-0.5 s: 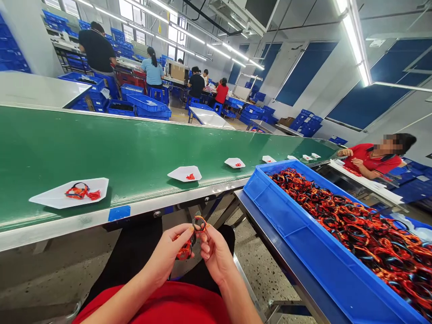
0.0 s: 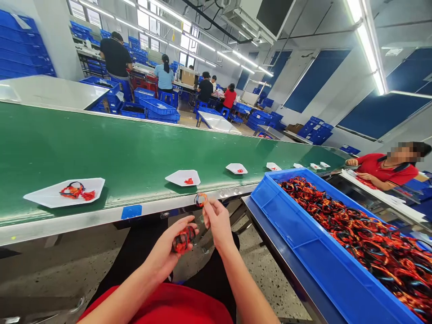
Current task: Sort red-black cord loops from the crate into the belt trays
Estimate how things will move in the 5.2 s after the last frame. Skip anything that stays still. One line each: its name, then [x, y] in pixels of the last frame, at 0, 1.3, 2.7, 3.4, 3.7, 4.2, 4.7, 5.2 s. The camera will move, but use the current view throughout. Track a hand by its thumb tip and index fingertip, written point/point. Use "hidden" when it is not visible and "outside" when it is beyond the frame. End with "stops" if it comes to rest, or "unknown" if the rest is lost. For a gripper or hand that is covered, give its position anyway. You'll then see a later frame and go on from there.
bunch of red-black cord loops: [183, 239] [183, 243] [178, 242] [176, 244] [176, 243] [177, 243] [175, 242] [151, 230]
red-black cord loop: [201, 200] [53, 191] stops
red-black cord loop: hidden [198, 221] [184, 220] [174, 221] [175, 220] [176, 220] [173, 218] [127, 166]
left hand: [188, 223]/[193, 217] [190, 225]/[194, 220] [184, 219]/[191, 226] [185, 224]/[189, 229] [184, 225]/[188, 232] [186, 226]/[191, 225] [183, 225]/[187, 228] [151, 214]/[157, 215]
right hand: [203, 202]/[201, 205] [207, 221]/[201, 223] [196, 224]/[192, 227] [191, 226]/[189, 231] [192, 225]/[190, 231] [191, 225]/[188, 230] [188, 223]/[185, 230] [142, 172]/[140, 173]

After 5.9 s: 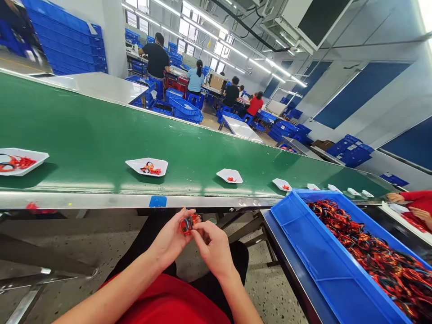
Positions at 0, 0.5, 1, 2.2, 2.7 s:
bunch of red-black cord loops: [187, 225] [193, 236] [190, 234] hidden hidden
red-black cord loop: hidden [209, 227] [207, 219] [190, 171] [190, 171]
left hand: [187, 211]/[195, 211] [202, 223]/[206, 220] [198, 219]/[202, 218] [189, 210]/[204, 213] [193, 216]/[201, 216]
right hand: [194, 232]/[191, 230] [217, 225]/[211, 229] [216, 216]/[211, 220] [216, 220]/[210, 226] [216, 221]/[211, 225]

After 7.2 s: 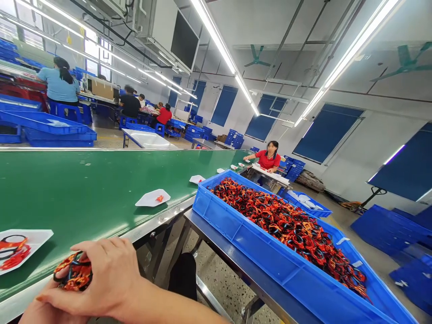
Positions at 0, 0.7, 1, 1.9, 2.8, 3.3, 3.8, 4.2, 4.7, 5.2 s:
bunch of red-black cord loops: [74, 272] [30, 258] [9, 251] outside outside outside outside outside outside outside

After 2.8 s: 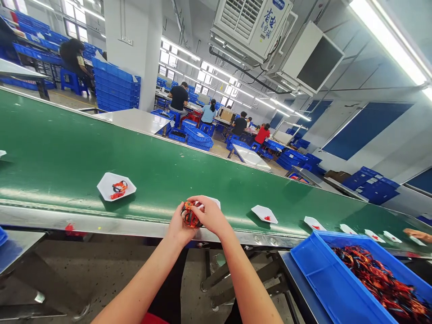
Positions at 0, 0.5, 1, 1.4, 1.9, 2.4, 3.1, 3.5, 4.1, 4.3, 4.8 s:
bunch of red-black cord loops: [192, 214] [187, 217] [171, 219] [160, 217] [155, 214] [160, 217] [163, 219] [164, 221] [174, 238] [174, 239] [167, 235]
red-black cord loop: hidden [200, 191] [210, 206] [195, 200] [150, 193] stops
red-black cord loop: hidden hidden hidden hidden hidden [184, 207] [202, 211] [200, 205] [181, 220] [180, 221] [179, 201]
left hand: [188, 203]/[193, 203] [184, 202]/[191, 200] [169, 203]/[179, 200] [157, 201]/[167, 198] [149, 201]/[158, 196] [157, 204]/[165, 198] [160, 204]/[169, 199] [165, 204]/[171, 201] [182, 218]/[186, 218] [182, 220]/[188, 219] [174, 214]/[179, 214]
right hand: [192, 207]/[187, 202] [206, 191]/[204, 187] [208, 204]/[209, 198] [197, 195]/[192, 192] [168, 216]/[166, 202] [197, 208]/[189, 209] [211, 211]/[204, 214] [213, 200]/[202, 208] [195, 208]/[191, 221] [200, 208]/[190, 219] [190, 199]/[190, 207]

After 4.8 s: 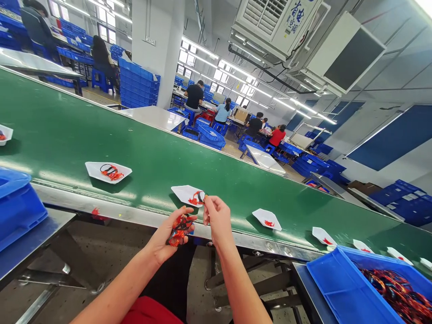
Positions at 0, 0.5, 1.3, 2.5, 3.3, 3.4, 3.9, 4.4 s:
bunch of red-black cord loops: [180, 229] [175, 229] [184, 239] [187, 251] [190, 249] [188, 247] hidden hidden
red-black cord loop: [198, 197] [125, 176] stops
red-black cord loop: hidden hidden [202, 219] [209, 200] stops
red-black cord loop: hidden hidden hidden [213, 231] [240, 222] [255, 215] [266, 216] [266, 216]
red-black cord loop: hidden hidden hidden hidden hidden hidden [190, 246] [212, 241]
left hand: [188, 209]/[192, 210] [180, 205]/[186, 212] [194, 215]/[203, 220] [202, 221]/[210, 226] [201, 220]/[207, 221] [199, 218]/[203, 220] [197, 216]/[203, 221] [207, 225]/[213, 230]
right hand: [205, 196]/[203, 204] [185, 220]/[177, 209] [210, 218]/[208, 223] [220, 223]/[216, 233] [244, 218]/[241, 224] [258, 214]/[254, 219] [200, 257]/[196, 234] [219, 237]/[215, 238]

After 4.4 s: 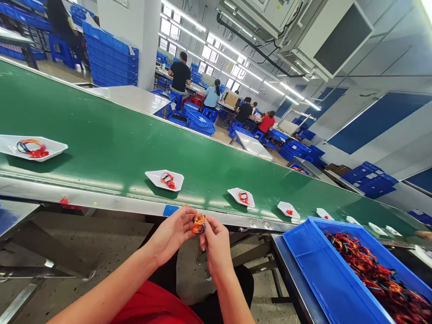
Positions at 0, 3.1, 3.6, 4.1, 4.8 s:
red-black cord loop: [198, 223] [260, 201] stops
bunch of red-black cord loops: hidden hidden hidden [382, 223] [256, 208]
left hand: [189, 208]/[196, 212] [220, 222]/[223, 218] [230, 223]/[236, 219] [262, 219]/[259, 213] [254, 203]/[260, 203]

